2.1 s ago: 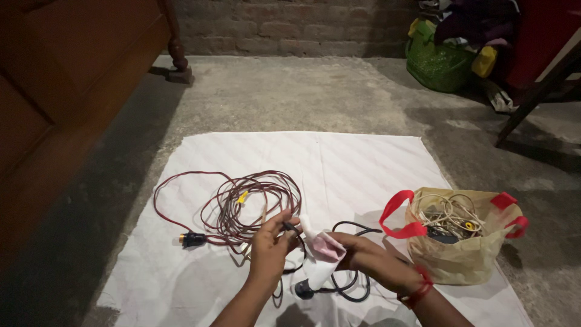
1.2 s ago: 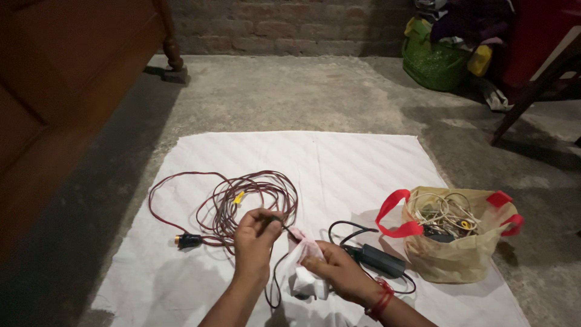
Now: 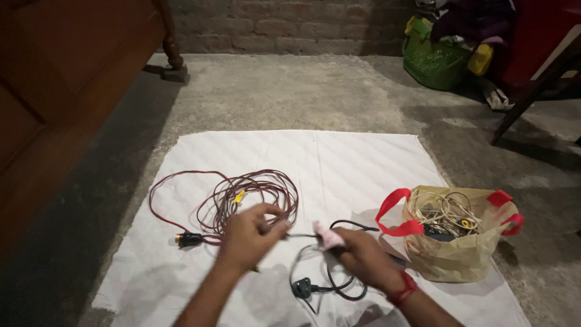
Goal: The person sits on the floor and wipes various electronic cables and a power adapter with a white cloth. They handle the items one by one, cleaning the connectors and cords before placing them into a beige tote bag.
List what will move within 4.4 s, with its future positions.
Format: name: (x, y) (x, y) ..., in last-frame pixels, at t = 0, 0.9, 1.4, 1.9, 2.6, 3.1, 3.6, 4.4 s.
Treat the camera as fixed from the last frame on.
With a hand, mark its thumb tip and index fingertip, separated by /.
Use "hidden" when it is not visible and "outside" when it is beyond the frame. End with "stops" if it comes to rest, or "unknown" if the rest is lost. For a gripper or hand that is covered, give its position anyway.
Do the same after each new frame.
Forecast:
black power adapter with cords: (352, 276) (349, 262) (382, 262) (348, 267) (382, 260) stops
white cloth with pink stains: (329, 239) (358, 234) (315, 282) (351, 227) (308, 250) (311, 292) (333, 267) (309, 312)
left hand: (286, 226)/(278, 216) (192, 187)/(203, 198) (228, 196)/(225, 197) (306, 267)/(302, 269) (294, 229)/(301, 223) (210, 202)/(219, 211) (295, 233)/(287, 228) (287, 220)/(290, 233)
right hand: (339, 252)/(326, 243) (357, 234)/(349, 227) (320, 288)/(310, 282) (349, 230)/(344, 220) (308, 264)/(308, 257) (307, 298)/(299, 293) (329, 262)/(317, 251) (318, 326)/(297, 317)

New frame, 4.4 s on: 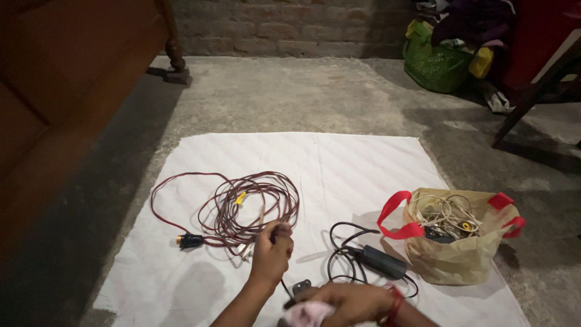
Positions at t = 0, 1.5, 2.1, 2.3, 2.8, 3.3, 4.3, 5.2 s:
black power adapter with cords: (382, 262) (351, 276) (381, 258) (339, 243) (367, 293) (364, 283) (351, 266) (334, 289)
white cloth with pink stains: (309, 314) (338, 239) (314, 265) (335, 268) (334, 255) (352, 232) (308, 292) (314, 249)
left hand: (287, 222)/(290, 234) (272, 215)/(273, 226) (216, 184)/(217, 195) (221, 187)/(222, 196) (296, 233)/(304, 251) (306, 272)/(315, 252) (255, 208)/(249, 213) (303, 258)/(306, 278)
right hand: outside/(297, 319) (335, 245)/(331, 232) (322, 279)/(315, 268) (341, 279)/(335, 272) (337, 262)/(326, 255) (350, 226)/(346, 227) (311, 305)/(309, 295) (314, 262)/(312, 256)

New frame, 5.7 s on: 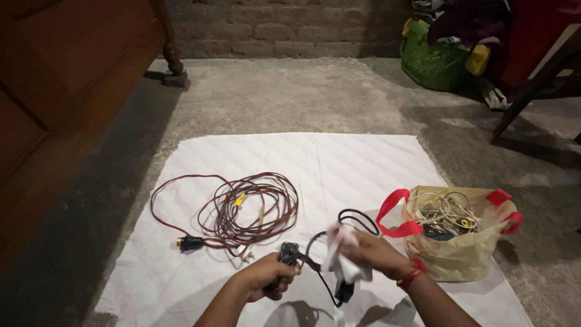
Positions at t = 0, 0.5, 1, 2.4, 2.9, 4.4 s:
black power adapter with cords: (345, 287) (342, 267) (320, 281) (321, 261) (317, 269) (298, 245)
white cloth with pink stains: (344, 252) (305, 288) (350, 267) (344, 257) (341, 266) (333, 247)
left hand: (300, 270)/(295, 271) (297, 251)/(303, 249) (315, 272)/(306, 252) (321, 278)/(318, 264) (326, 260)/(320, 248) (303, 245)/(294, 210)
right hand: (343, 249)/(337, 244) (305, 298)/(306, 294) (358, 278)/(358, 274) (345, 258)/(339, 257) (339, 269)/(333, 270) (322, 240)/(316, 234)

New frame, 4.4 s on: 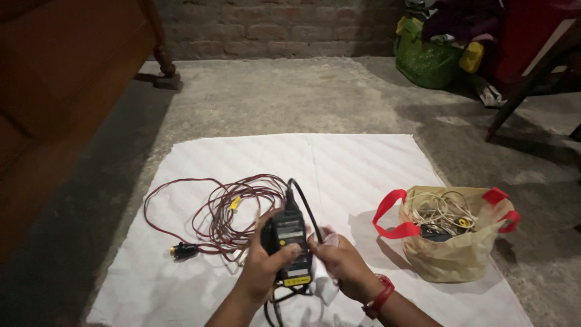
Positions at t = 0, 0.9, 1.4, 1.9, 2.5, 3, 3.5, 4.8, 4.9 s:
black power adapter with cords: (291, 248) (207, 217) (285, 291) (302, 296) (333, 314) (316, 289) (322, 273) (257, 265) (253, 268)
white cloth with pink stains: (327, 250) (323, 270) (338, 253) (343, 237) (356, 262) (347, 246) (340, 243) (338, 282) (344, 267)
left hand: (296, 249)/(287, 213) (197, 208)/(216, 184) (288, 295)/(306, 274) (293, 317)/(330, 292) outside/(340, 325) (312, 320)/(334, 273) (329, 291)/(326, 242) (253, 289)/(271, 254) (250, 290)/(273, 248)
right hand: (316, 243)/(310, 236) (323, 279)/(319, 273) (335, 257)/(327, 245) (336, 254)/(329, 243) (349, 287)/(344, 274) (336, 254)/(333, 248) (326, 258)/(315, 247) (339, 281)/(325, 267) (354, 268)/(334, 251)

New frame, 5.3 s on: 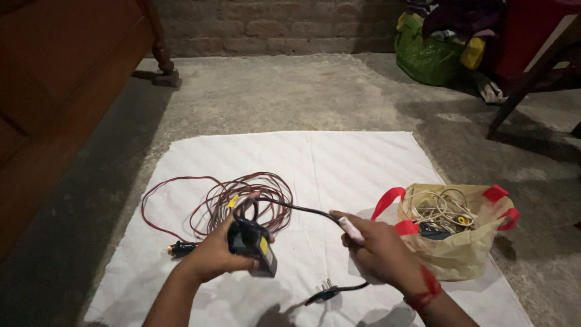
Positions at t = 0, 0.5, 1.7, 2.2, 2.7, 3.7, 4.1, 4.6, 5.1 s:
black power adapter with cords: (253, 246) (269, 250) (296, 262) (291, 257) (265, 238) (273, 237) (237, 219) (221, 222) (259, 228)
white cloth with pink stains: (351, 232) (319, 290) (320, 248) (316, 239) (361, 231) (317, 243) (321, 243) (351, 236) (347, 262)
left hand: (255, 267)/(255, 196) (271, 272)/(274, 227) (310, 276)/(293, 229) (310, 264)/(296, 233) (282, 230)/(247, 212) (294, 235)/(261, 211) (233, 204)/(211, 195) (222, 210)/(215, 188) (273, 226)/(254, 195)
right hand: (348, 242)/(331, 213) (332, 300)/(304, 274) (300, 255)/(296, 238) (301, 249)/(303, 238) (366, 205)/(361, 202) (315, 251)/(312, 232) (323, 255)/(320, 243) (347, 242)/(347, 235) (336, 261)/(333, 254)

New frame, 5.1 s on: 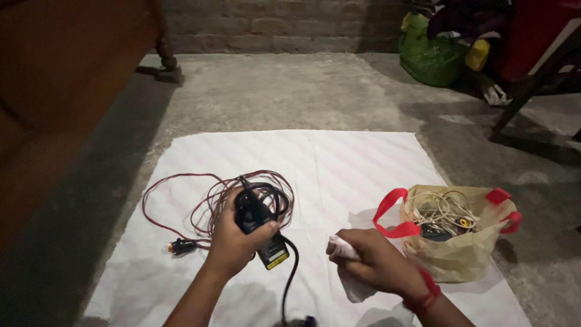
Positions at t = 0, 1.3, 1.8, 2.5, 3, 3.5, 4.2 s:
black power adapter with cords: (261, 227) (217, 200) (298, 268) (314, 290) (315, 279) (308, 261) (317, 258)
white cloth with pink stains: (348, 263) (328, 272) stops
left hand: (274, 226)/(256, 195) (238, 213)/(208, 186) (314, 274)/(297, 231) (319, 302)/(324, 257) (317, 281)/(317, 248) (305, 254)/(302, 234) (305, 243)/(307, 230)
right hand: (337, 262)/(334, 256) (328, 238)/(322, 225) (332, 243)/(331, 234) (330, 281)/(315, 235) (326, 267)/(319, 252) (308, 296)/(310, 220) (304, 279)/(312, 231)

